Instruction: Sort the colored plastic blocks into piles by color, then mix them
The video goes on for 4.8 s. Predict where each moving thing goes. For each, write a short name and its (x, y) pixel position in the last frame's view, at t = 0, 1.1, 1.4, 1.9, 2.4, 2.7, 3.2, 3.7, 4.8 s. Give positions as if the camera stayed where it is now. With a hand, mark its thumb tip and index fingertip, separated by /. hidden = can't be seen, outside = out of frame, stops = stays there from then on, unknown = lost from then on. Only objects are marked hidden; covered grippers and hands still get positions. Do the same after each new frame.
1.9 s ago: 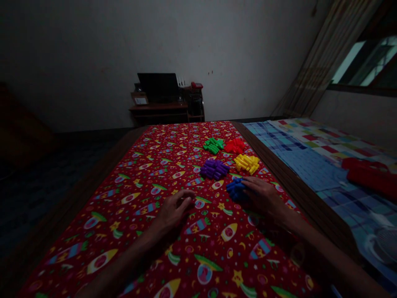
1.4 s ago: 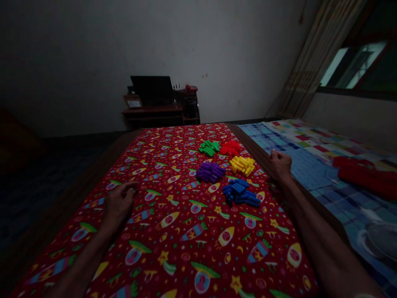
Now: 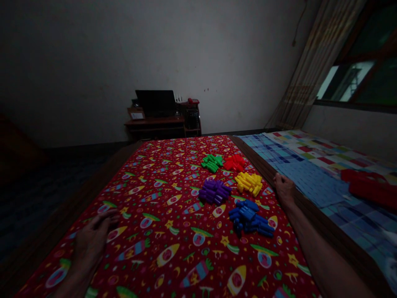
pile of green plastic blocks: (212, 163) (212, 163) (212, 163) (203, 164) (166, 200) (165, 204) (165, 204) (160, 203) (143, 204)
pile of red plastic blocks: (235, 164) (235, 164) (235, 164) (218, 165) (190, 192) (190, 189) (187, 189) (175, 188) (157, 186)
pile of yellow plastic blocks: (249, 183) (249, 183) (249, 183) (235, 186) (225, 202) (232, 200) (224, 202) (211, 187) (156, 201)
pile of purple plastic blocks: (215, 192) (215, 192) (215, 192) (214, 194) (203, 215) (201, 216) (201, 216) (176, 217) (128, 242)
pile of blue plastic blocks: (249, 219) (249, 219) (249, 219) (245, 217) (244, 225) (252, 222) (241, 224) (227, 198) (158, 217)
left hand: (114, 218)/(117, 214) (114, 218)/(117, 215) (115, 216)/(120, 216) (119, 218)/(123, 218) (122, 218)/(126, 217) (125, 214)/(129, 206) (276, 265)/(273, 259) (215, 214)/(217, 209) (193, 217)/(196, 211)
right hand: (277, 173)/(274, 182) (266, 153)/(251, 157) (247, 146)/(235, 153) (211, 145)/(201, 153) (172, 168)/(162, 184) (226, 152)/(219, 159) (205, 169)/(196, 177) (234, 182)/(226, 178) (161, 177)/(155, 185)

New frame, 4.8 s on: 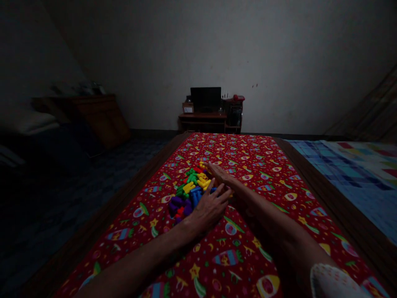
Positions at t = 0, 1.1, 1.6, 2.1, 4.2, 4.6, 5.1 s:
pile of green plastic blocks: (188, 182) (167, 182) (179, 176) (179, 176) (179, 176) (183, 177) (221, 178)
pile of red plastic blocks: (201, 171) (205, 168) (207, 172) (207, 172) (207, 172) (207, 172) (220, 167)
pile of yellow plastic blocks: (198, 182) (194, 170) (202, 186) (206, 187) (200, 176) (200, 176) (225, 198)
pile of purple plastic blocks: (179, 206) (188, 198) (188, 208) (188, 208) (188, 208) (189, 206) (207, 220)
pile of blue plastic blocks: (197, 196) (192, 186) (197, 193) (200, 196) (189, 191) (188, 190) (219, 203)
left hand: (227, 207)/(230, 202) (194, 193)/(184, 169) (174, 176)/(177, 166) (197, 179)/(202, 168) (157, 178)/(161, 174) (183, 164)/(186, 165) (212, 168)/(218, 165)
right hand: (206, 164)/(198, 169) (198, 190)/(196, 172) (260, 179)/(260, 171) (277, 183)/(272, 178) (295, 206)/(291, 196) (277, 200)/(273, 189) (276, 199)/(274, 189)

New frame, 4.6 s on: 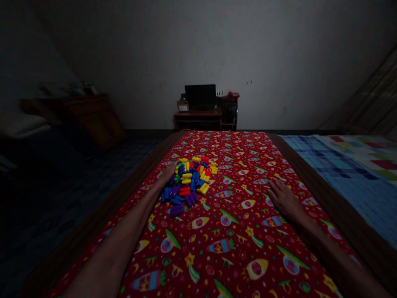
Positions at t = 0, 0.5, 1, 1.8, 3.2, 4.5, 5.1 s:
pile of green plastic blocks: (177, 174) (214, 173) (214, 174) (227, 169) stops
pile of red plastic blocks: (201, 168) (213, 162) (223, 163) (246, 175) stops
pile of yellow plastic blocks: (195, 173) (220, 193) (220, 189) (228, 184) stops
pile of purple plastic blocks: (183, 199) (200, 211) (198, 211) (195, 217) (214, 187) stops
pile of blue plastic blocks: (184, 187) (214, 198) (210, 200) (222, 210) (230, 183) (229, 200) (229, 200)
yellow plastic block: hidden hidden hidden (250, 169) (250, 169) hidden (265, 157)
left hand: (178, 161)/(181, 163) (206, 164)/(213, 161) (211, 148)/(215, 153) (186, 248)/(189, 199) (270, 215)/(275, 208) (197, 166)/(199, 162) (203, 167)/(205, 163)

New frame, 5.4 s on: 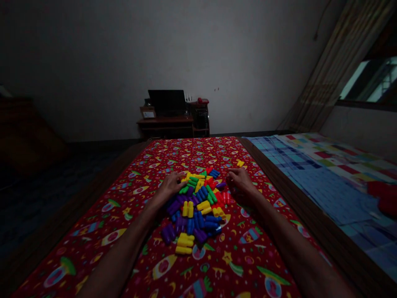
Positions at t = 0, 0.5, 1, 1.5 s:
yellow plastic block: (185, 178) (203, 176) (249, 168) (249, 169)
yellow plastic block: (200, 185) (200, 180) (200, 175) (210, 183)
left hand: (187, 180)/(186, 177) (206, 182)/(207, 172) (197, 177)/(200, 171) (211, 175)/(207, 183)
right hand: (230, 173)/(226, 177) (208, 188)/(200, 180) (245, 166)/(248, 160) (213, 180)/(207, 176)

